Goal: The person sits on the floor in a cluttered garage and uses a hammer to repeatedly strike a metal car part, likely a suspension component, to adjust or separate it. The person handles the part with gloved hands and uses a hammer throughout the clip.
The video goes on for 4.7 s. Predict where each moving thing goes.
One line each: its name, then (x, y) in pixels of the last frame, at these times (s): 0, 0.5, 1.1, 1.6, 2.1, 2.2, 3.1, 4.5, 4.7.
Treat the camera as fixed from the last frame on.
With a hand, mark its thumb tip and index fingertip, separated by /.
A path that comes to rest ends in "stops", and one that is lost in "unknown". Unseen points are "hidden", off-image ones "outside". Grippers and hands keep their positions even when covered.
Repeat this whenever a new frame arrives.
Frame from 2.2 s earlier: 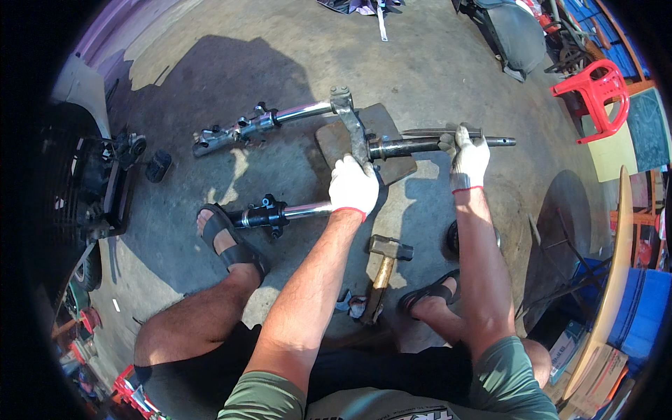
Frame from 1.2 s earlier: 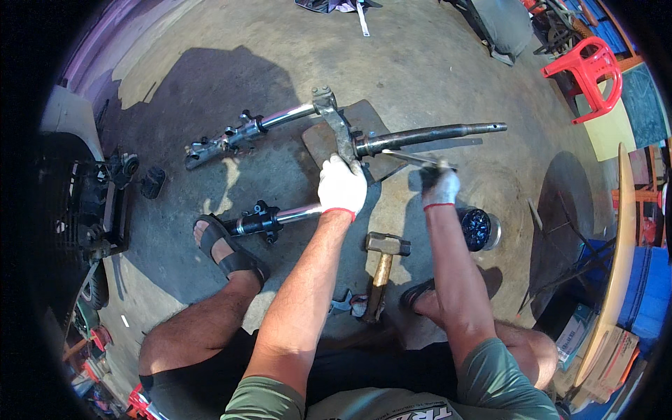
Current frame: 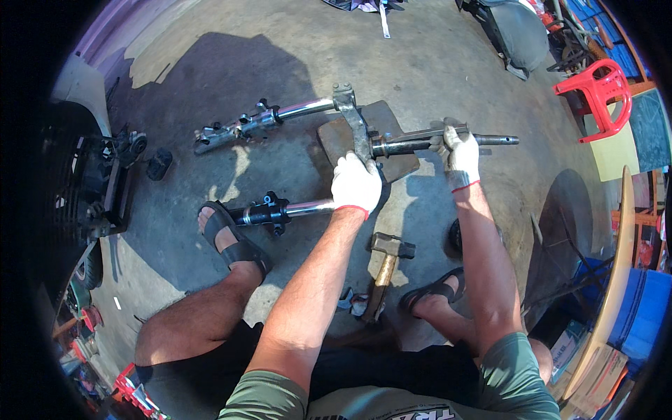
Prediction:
steel chisel: (426, 133) (438, 168) (438, 161) (428, 138) (423, 165) (423, 165) (430, 139) (426, 133) (426, 135)
right hand: (450, 126)/(447, 121) (455, 167)/(449, 163) (463, 156)/(459, 153) (455, 129)/(451, 124) (448, 165)/(442, 161) (447, 165)/(441, 161) (452, 133)/(443, 132) (451, 124)/(445, 122) (452, 125)/(445, 124)

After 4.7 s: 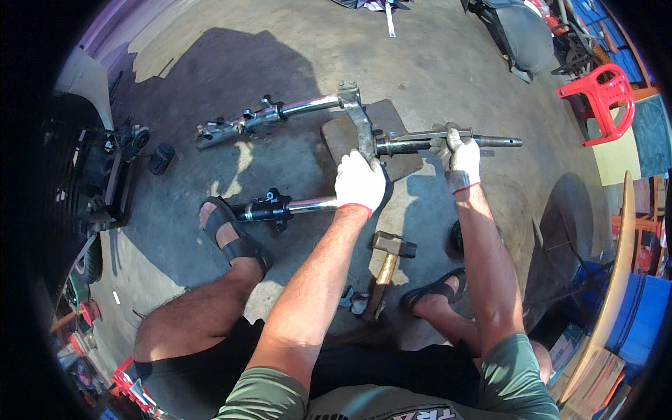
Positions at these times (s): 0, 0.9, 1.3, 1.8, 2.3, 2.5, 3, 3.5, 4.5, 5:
steel chisel: (429, 134) (437, 161) (431, 130) (449, 151) (431, 162) (455, 139) (430, 126) (442, 156) (430, 161) (427, 164)
right hand: (456, 125)/(448, 124) (461, 159)/(454, 156) (454, 124)/(447, 125) (469, 146)/(462, 144) (456, 154)/(455, 150) (478, 135)/(470, 133) (451, 115)/(444, 119) (465, 151)/(459, 149) (453, 159)/(449, 158) (454, 161)/(450, 160)

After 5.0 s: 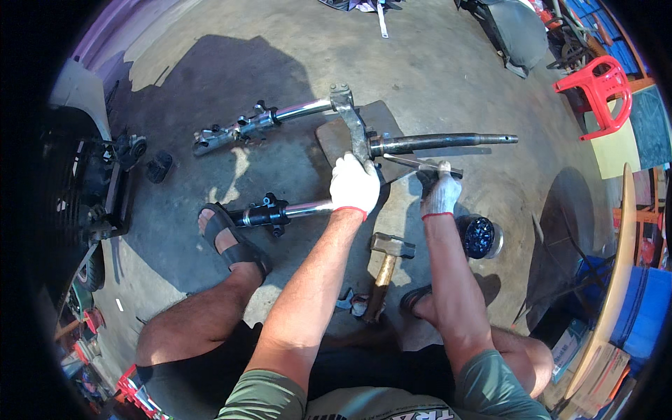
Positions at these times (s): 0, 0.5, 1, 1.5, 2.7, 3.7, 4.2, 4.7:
steel chisel: (423, 165) (452, 136) (423, 126) (420, 127) (422, 166) (424, 130) (441, 158) (425, 165)
right hand: (450, 161)/(446, 160) (472, 133)/(463, 132) (443, 113)/(437, 118) (439, 112)/(434, 120) (444, 165)/(441, 164) (449, 117)/(443, 121) (461, 151)/(457, 151) (448, 162)/(445, 161)

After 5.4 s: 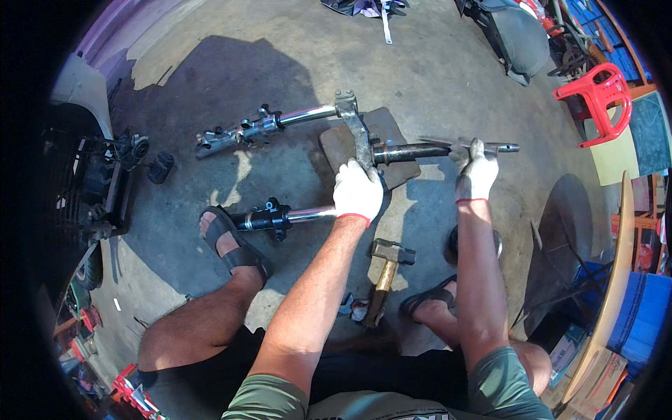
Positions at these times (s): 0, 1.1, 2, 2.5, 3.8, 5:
steel chisel: (458, 145) (429, 124) (414, 173) (418, 171) (431, 121) (416, 173)
left hand: (373, 170)/(356, 168) (370, 170)/(353, 167) (358, 166)/(344, 166) (355, 165)/(342, 163) (361, 167)/(348, 165) (354, 167)/(342, 166)
right hand: (474, 141)/(464, 140) (441, 115)/(436, 122) (434, 174)/(432, 172) (432, 167)/(430, 168) (437, 107)/(442, 119) (431, 174)/(432, 171)

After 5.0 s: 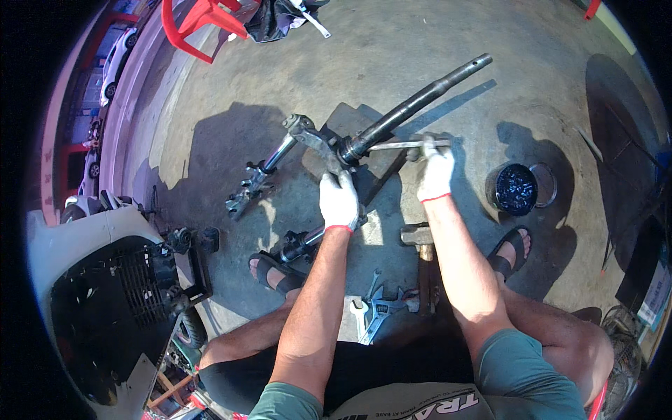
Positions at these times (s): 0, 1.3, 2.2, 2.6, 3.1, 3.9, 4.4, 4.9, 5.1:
motorcycle front fork assembly: (330, 157) (333, 154) (342, 148) (332, 160) stops
steel chisel: (410, 145) (392, 122) (431, 150) (442, 181) (431, 192) (399, 181) (424, 181) (413, 176) (420, 166)
wooden-handled sledge hammer: (425, 260) (425, 260) (425, 260) (425, 260) (445, 257) (498, 330) (490, 145) (471, 162) (475, 148)
left hand: (343, 172)/(338, 174) (351, 170)/(342, 174) (362, 162)/(351, 168) (404, 193)/(400, 168) (433, 202)/(425, 191) (402, 198)/(392, 178) (433, 190)/(421, 169) (436, 181)/(436, 160) (449, 193)/(443, 179)
right hand: (425, 137)/(425, 133) (392, 108)/(404, 107) (437, 137)/(438, 135) (443, 169)/(444, 166) (446, 235)/(458, 229) (545, 162)/(534, 171) (493, 108)/(493, 103) (462, 171)/(463, 165) (463, 155)/(466, 146)

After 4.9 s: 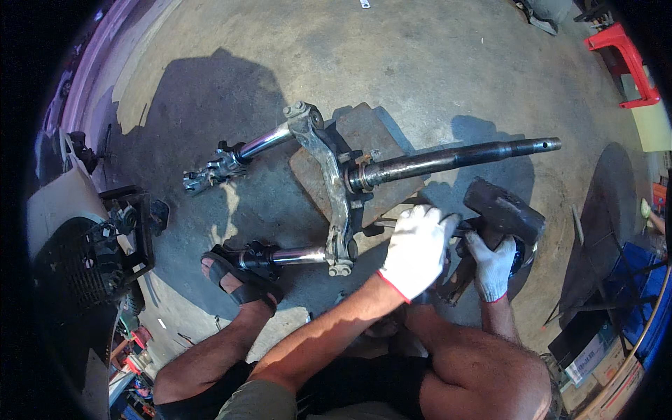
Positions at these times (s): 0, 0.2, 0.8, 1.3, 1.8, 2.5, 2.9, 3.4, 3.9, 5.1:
steel chisel: (420, 226) (429, 214) (427, 199) (422, 194) (420, 191) (420, 187) (433, 211) (453, 232) (437, 109) (430, 129)
wooden-handled sledge hammer: (486, 235) (500, 229) (505, 240) (512, 251) (503, 248) (499, 238) (496, 233) (496, 232) (497, 239) (560, 169)
left hand: (444, 240)/(451, 219) (454, 259)/(453, 241) (430, 192)/(440, 192) (425, 184)/(432, 184) (424, 181)/(433, 179) (421, 176)/(433, 174) (438, 202)/(442, 202) (455, 243)/(457, 217) (449, 116)/(435, 113) (451, 125)/(437, 124)
right hand: (470, 234)/(472, 227) (480, 223)/(485, 212) (496, 231)/(498, 226) (501, 242)/(500, 239) (487, 248)/(489, 240) (485, 237)/(485, 231) (485, 221)/(486, 211) (484, 226)/(487, 213) (484, 232)/(484, 224) (569, 145)/(557, 129)

